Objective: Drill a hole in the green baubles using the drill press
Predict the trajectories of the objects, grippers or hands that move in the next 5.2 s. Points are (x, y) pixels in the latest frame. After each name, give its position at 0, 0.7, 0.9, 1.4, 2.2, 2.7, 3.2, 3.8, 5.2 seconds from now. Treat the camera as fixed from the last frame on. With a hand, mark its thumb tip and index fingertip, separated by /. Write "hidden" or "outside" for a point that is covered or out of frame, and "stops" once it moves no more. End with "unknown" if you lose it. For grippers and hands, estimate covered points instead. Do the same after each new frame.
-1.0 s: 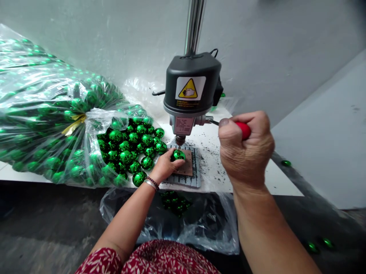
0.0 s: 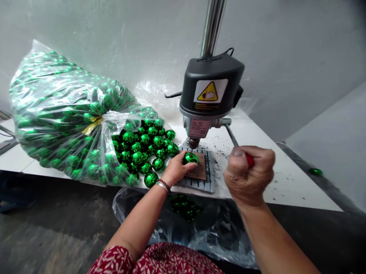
drill press lever with red knob: (248, 161) (278, 116) (279, 117) (277, 120) (275, 121) (277, 121) (279, 122) (278, 125) (283, 105)
shiny green bauble: (191, 161) (184, 186) (184, 186) hidden hidden hidden hidden hidden hidden
shiny green bauble: (151, 180) (153, 179) (154, 179) (161, 171) (186, 158) (191, 160) (187, 157) (192, 160) (190, 162)
left hand: (197, 164)/(193, 155) (162, 174)/(163, 166) (153, 179)/(152, 170) (160, 169)/(161, 169) (191, 161)/(180, 149) (195, 167)/(190, 151) (190, 158)/(185, 149) (196, 166)/(192, 151) (194, 170)/(190, 153)
right hand: (235, 150)/(237, 151) (258, 103)/(254, 114) (257, 106)/(253, 115) (255, 109)/(256, 117) (260, 109)/(255, 116) (259, 109)/(257, 118) (259, 108)/(261, 119) (258, 113)/(258, 121) (260, 92)/(258, 110)

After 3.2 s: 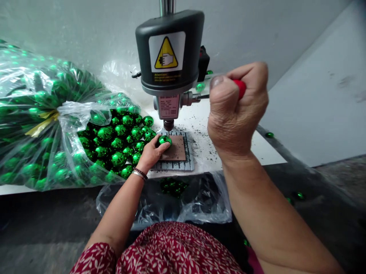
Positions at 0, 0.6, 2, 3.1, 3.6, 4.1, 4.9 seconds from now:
drill press lever with red knob: (238, 89) (238, 92) (242, 69) (240, 75) stops
shiny green bauble: (137, 158) (137, 158) (137, 158) (150, 157) (153, 150) (155, 147) (163, 145)
left hand: (168, 143)/(163, 135) (175, 150)/(170, 135) (174, 154)/(168, 138) (154, 164)/(148, 147) (155, 150)/(153, 140) (149, 142)/(154, 136) (168, 149)/(161, 137)
right hand: (219, 74)/(223, 89) (219, 81)/(220, 91) (219, 55)/(220, 79) (221, 58)/(216, 79) (224, 56)/(221, 79) (220, 62)/(220, 80) (223, 60)/(224, 80)

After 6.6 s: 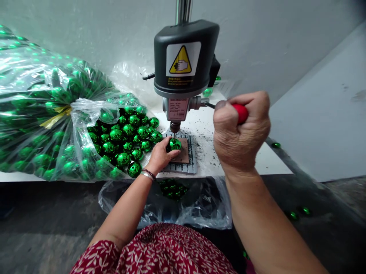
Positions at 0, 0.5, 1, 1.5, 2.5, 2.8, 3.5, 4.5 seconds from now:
drill press lever with red knob: (240, 114) (228, 133) (234, 122) (249, 85) (247, 91) (248, 92) (248, 92) (250, 91)
shiny green bauble: (174, 145) (175, 146) (174, 146) (176, 158) hidden hidden hidden hidden
shiny green bauble: (134, 170) (134, 170) (134, 170) (134, 170) (147, 161) (154, 155) (164, 148) (170, 143)
left hand: (179, 151)/(173, 137) (178, 151)/(173, 137) (178, 152)/(174, 139) (163, 168)/(162, 152) (145, 158)/(143, 152) (160, 158)/(154, 147) (166, 152)/(162, 141) (173, 148)/(169, 136)
right hand: (221, 104)/(224, 108) (215, 124)/(215, 125) (220, 111)/(220, 115) (230, 68)/(230, 87) (228, 79)/(228, 91) (229, 80)/(229, 91) (230, 79)/(229, 91) (233, 76)/(232, 90)

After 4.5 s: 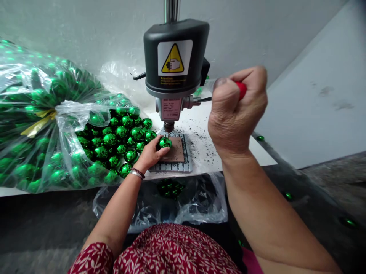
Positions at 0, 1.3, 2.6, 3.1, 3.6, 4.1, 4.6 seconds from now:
drill press lever with red knob: (240, 90) (241, 42) (244, 59) (234, 102) (228, 118) (216, 138) (241, 74)
shiny green bauble: (165, 144) (163, 142) (168, 145) (168, 145) (168, 146) (168, 146) (170, 155)
left hand: (168, 148)/(163, 136) (166, 143)/(161, 134) (173, 149)/(167, 137) (173, 149)/(166, 136) (173, 149)/(167, 138) (174, 150)/(166, 137) (168, 165)/(166, 146)
right hand: (223, 76)/(223, 89) (222, 28)/(236, 52) (225, 44)/(229, 67) (214, 92)/(220, 99) (212, 108)/(216, 113) (207, 124)/(209, 128) (220, 57)/(222, 76)

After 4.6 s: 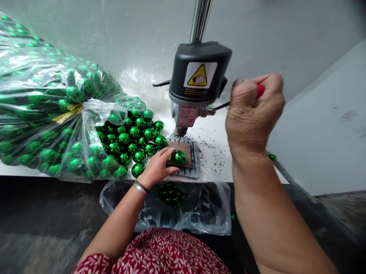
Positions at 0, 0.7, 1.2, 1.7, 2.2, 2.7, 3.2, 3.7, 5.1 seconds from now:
drill press lever with red knob: (259, 91) (257, 95) (256, 95) (256, 92) (258, 92) (258, 93) (258, 93) (256, 101) (232, 142)
shiny green bauble: (138, 170) (153, 167) (162, 157) (171, 150) (173, 149) (173, 148) (176, 149) stops
left hand: (176, 168)/(176, 149) (158, 170)/(153, 155) (161, 152)/(162, 147) (173, 156)/(170, 144) (175, 153)/(172, 141) (175, 152)/(169, 139) (178, 154)/(176, 142) stops
right hand: (241, 75)/(240, 91) (239, 83)/(241, 96) (238, 83)/(239, 96) (237, 80)/(242, 94) (239, 80)/(242, 92) (241, 76)/(242, 93) (241, 79)/(242, 94) (238, 88)/(239, 99) (225, 131)/(224, 134)

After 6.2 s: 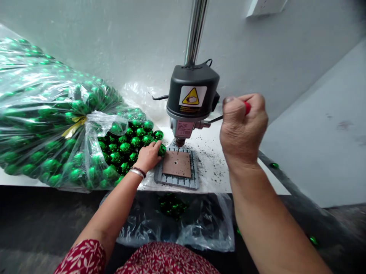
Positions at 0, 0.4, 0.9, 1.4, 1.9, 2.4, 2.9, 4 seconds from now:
drill press lever with red knob: (246, 108) (246, 112) (246, 113) (246, 113) (246, 114) (244, 121) (240, 135) (225, 156)
shiny green bauble: (161, 150) (162, 154) (165, 155) (171, 156) (176, 160) stops
left hand: (158, 157)/(162, 143) (160, 156)/(159, 146) (171, 157)/(166, 149) (176, 159)/(170, 149) (180, 164)/(176, 151) stops
right hand: (229, 97)/(230, 108) (227, 102)/(228, 111) (228, 102)/(229, 111) (231, 99)/(230, 111) (227, 103)/(230, 112) (228, 111)/(229, 118) (224, 126)/(226, 130) (216, 150)/(216, 150)

